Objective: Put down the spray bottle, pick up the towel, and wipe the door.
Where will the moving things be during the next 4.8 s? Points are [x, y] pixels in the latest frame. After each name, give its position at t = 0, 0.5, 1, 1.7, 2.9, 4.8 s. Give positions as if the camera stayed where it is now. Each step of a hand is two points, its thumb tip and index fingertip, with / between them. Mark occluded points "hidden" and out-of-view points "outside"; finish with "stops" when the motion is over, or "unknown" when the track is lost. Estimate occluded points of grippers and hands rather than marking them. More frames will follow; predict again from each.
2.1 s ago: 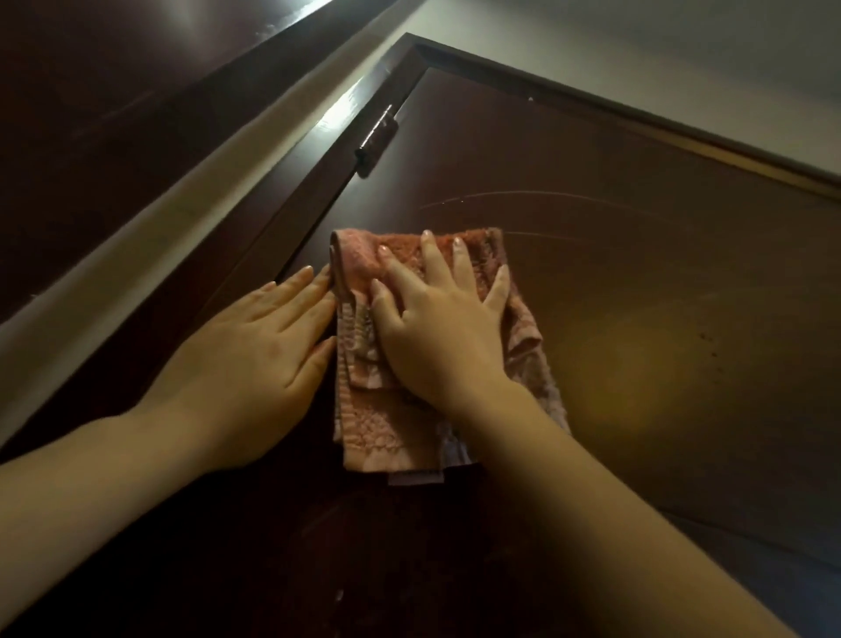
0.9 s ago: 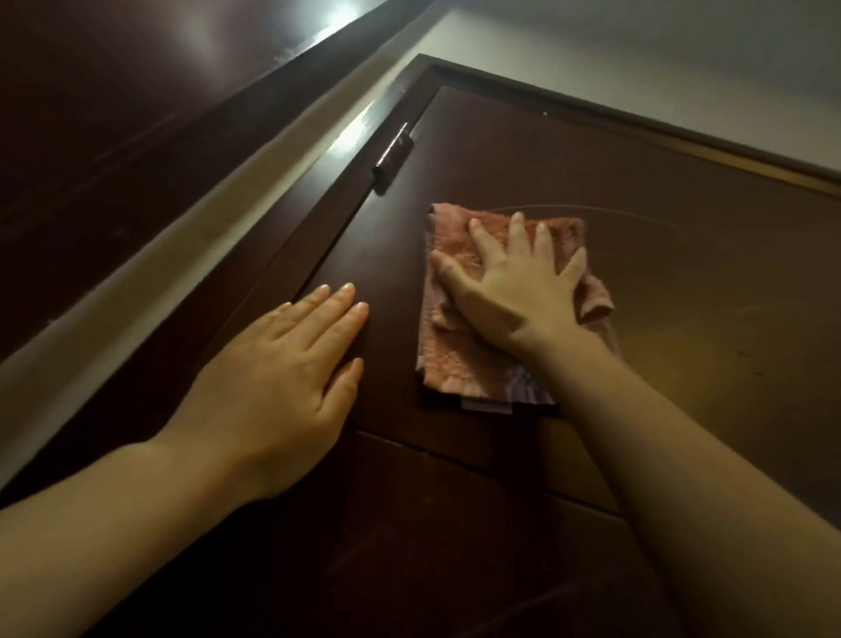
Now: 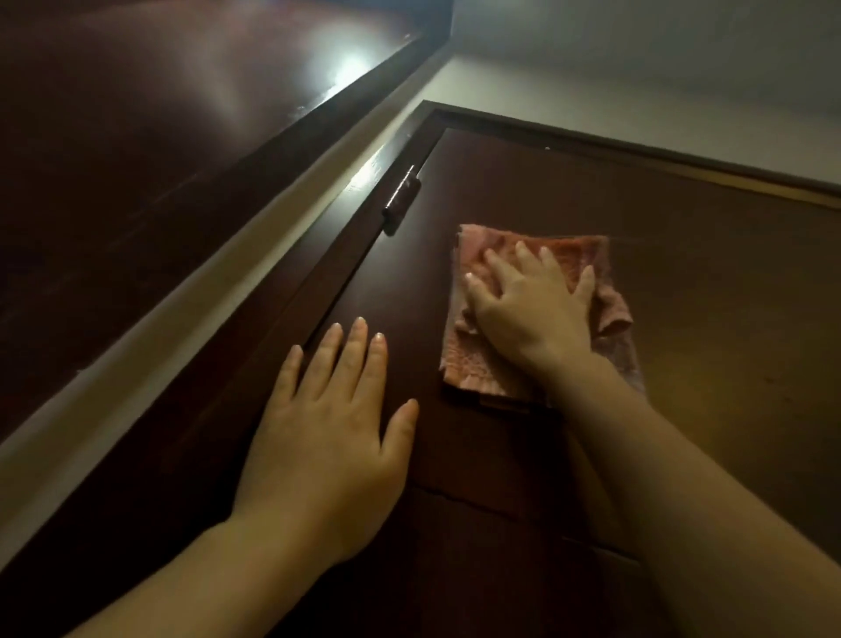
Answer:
folded pink towel: [536, 316] [502, 298] [490, 299] [503, 303] [556, 274] [579, 335]
left hand: [405, 405]/[377, 305] [429, 329]/[375, 267] [434, 335]/[386, 264] [449, 359]/[444, 269] [475, 303]/[442, 245] [492, 343]/[502, 280]
right hand: [468, 273]/[482, 243] [463, 251]/[464, 226] [440, 256]/[435, 226] [446, 263]/[434, 235] [531, 228]/[525, 212] [544, 297]/[531, 274]

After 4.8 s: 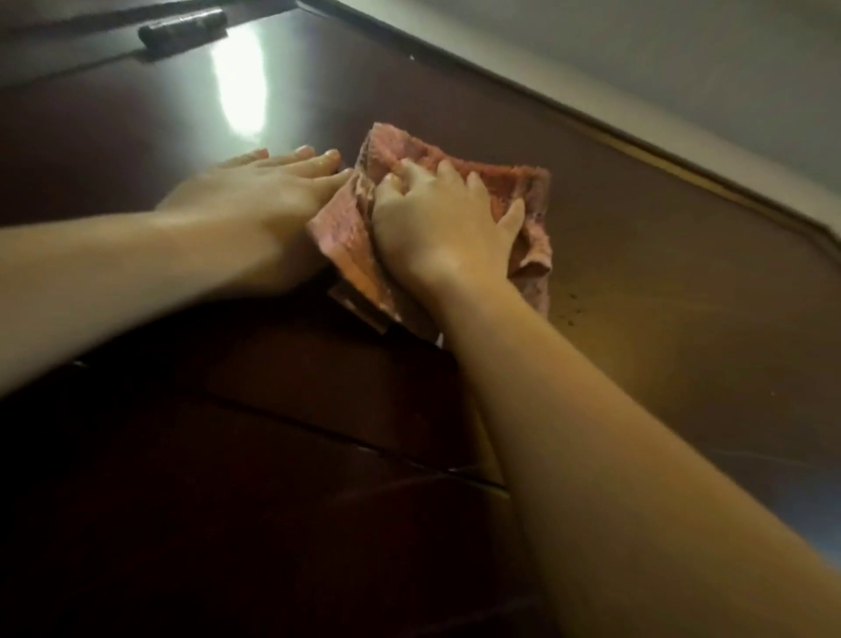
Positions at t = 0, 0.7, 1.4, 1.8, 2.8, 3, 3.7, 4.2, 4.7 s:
folded pink towel: [440, 237] [462, 294] [563, 315] [532, 349] [625, 359] [708, 323] [680, 275] [669, 273] [749, 339]
left hand: [321, 224]/[344, 152] [348, 196]/[352, 154] [338, 202]/[328, 153] [340, 223]/[329, 160] [571, 313]/[484, 235] [584, 328]/[493, 233] [566, 342]/[509, 304] [588, 319]/[506, 290] [624, 347]/[566, 242]
right hand: [391, 174]/[390, 162] [412, 222]/[425, 182] [501, 238]/[523, 214] [475, 263]/[512, 229] [600, 288]/[574, 242] [681, 266]/[668, 247] [622, 221]/[628, 219] [632, 230]/[619, 217] [690, 283]/[682, 255]

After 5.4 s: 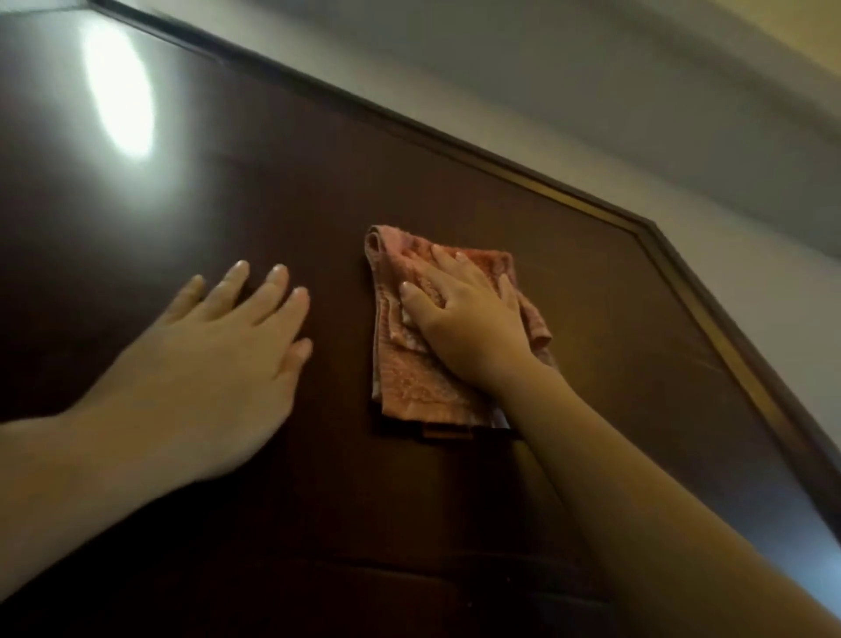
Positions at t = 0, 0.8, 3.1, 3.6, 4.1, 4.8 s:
folded pink towel: [453, 333] [450, 308] hidden hidden [684, 467] [629, 505]
left hand: [292, 349]/[274, 318] [407, 340]/[377, 278] [475, 370]/[496, 321] unknown

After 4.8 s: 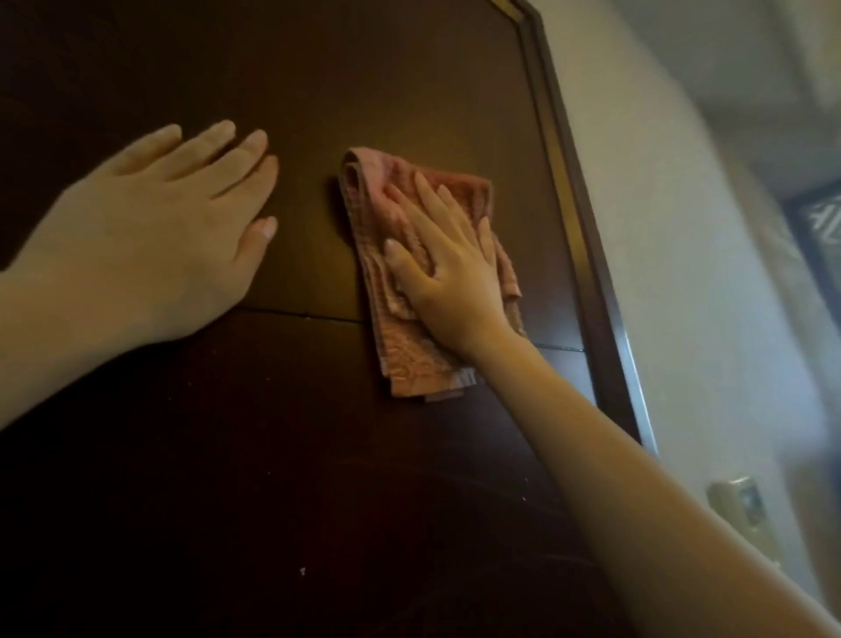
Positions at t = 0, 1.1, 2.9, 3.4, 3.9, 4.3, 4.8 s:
folded pink towel: [427, 270] [502, 327] [357, 320] [199, 329] [138, 371] [137, 387] outside
left hand: [282, 210]/[275, 148] [259, 265]/[243, 197] [211, 285]/[201, 214] outside outside [233, 344]/[229, 237] outside
right hand: [387, 236]/[391, 177] [467, 286]/[484, 241] [301, 284]/[303, 199] [28, 315]/[58, 195] [282, 257]/[258, 191] [281, 250]/[301, 193] [135, 273]/[237, 178]

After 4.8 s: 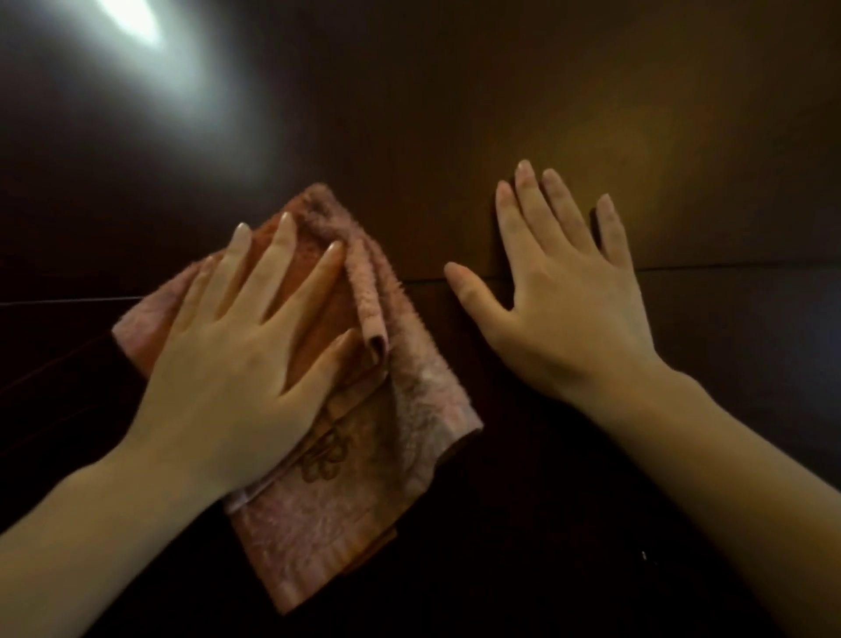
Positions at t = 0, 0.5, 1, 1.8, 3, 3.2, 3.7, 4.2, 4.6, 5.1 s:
folded pink towel: [302, 388] [261, 377] [230, 428] [132, 357] outside outside outside outside outside outside
left hand: [348, 332]/[331, 233] [297, 223]/[311, 194] [324, 376]/[306, 285] [201, 293]/[188, 209] [66, 373]/[33, 284] [16, 386]/outside outside outside outside outside
right hand: [452, 262]/[499, 165] [436, 271]/[500, 167] [384, 266]/[454, 183] [328, 276]/[412, 192] [188, 328]/[271, 226] [150, 337]/[229, 242] [149, 340]/[228, 238] stops

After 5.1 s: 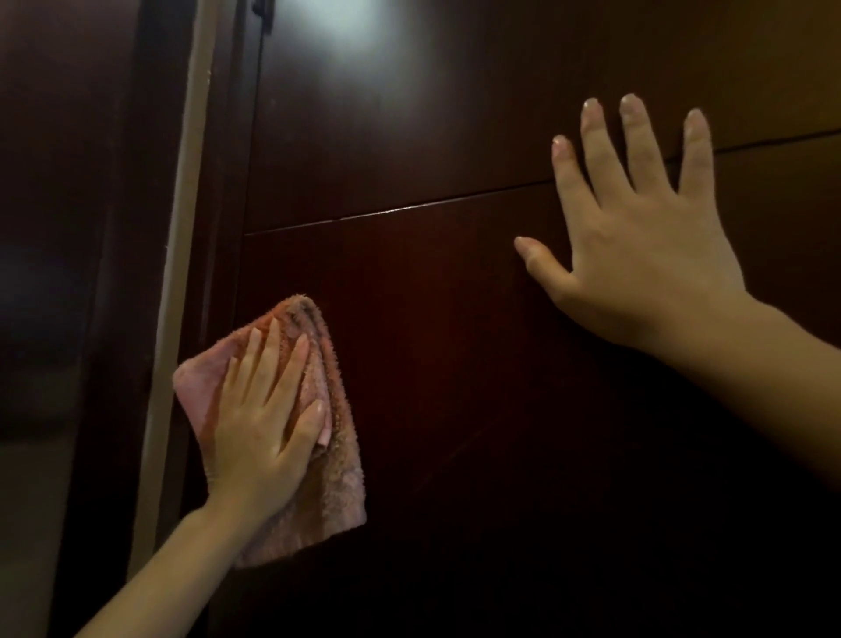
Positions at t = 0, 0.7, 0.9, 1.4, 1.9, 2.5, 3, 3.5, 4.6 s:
folded pink towel: [276, 429] [288, 383] [333, 453] [344, 427] [267, 416] [238, 393] [326, 384] [312, 403] [419, 457]
left hand: [317, 391]/[292, 331] [347, 361]/[340, 298] [399, 449]/[405, 368] [413, 423]/[426, 344] [325, 396]/[318, 324] [297, 372]/[301, 307] [386, 360]/[396, 287] [276, 275]/[343, 232] [297, 385]/[274, 326]
right hand: [521, 231]/[569, 126] [496, 242]/[556, 154] [482, 250]/[556, 158] [485, 255]/[540, 165] [484, 248]/[530, 167] [488, 257]/[533, 173] [491, 257]/[535, 177] [319, 369]/[337, 288] [364, 442]/[372, 368]

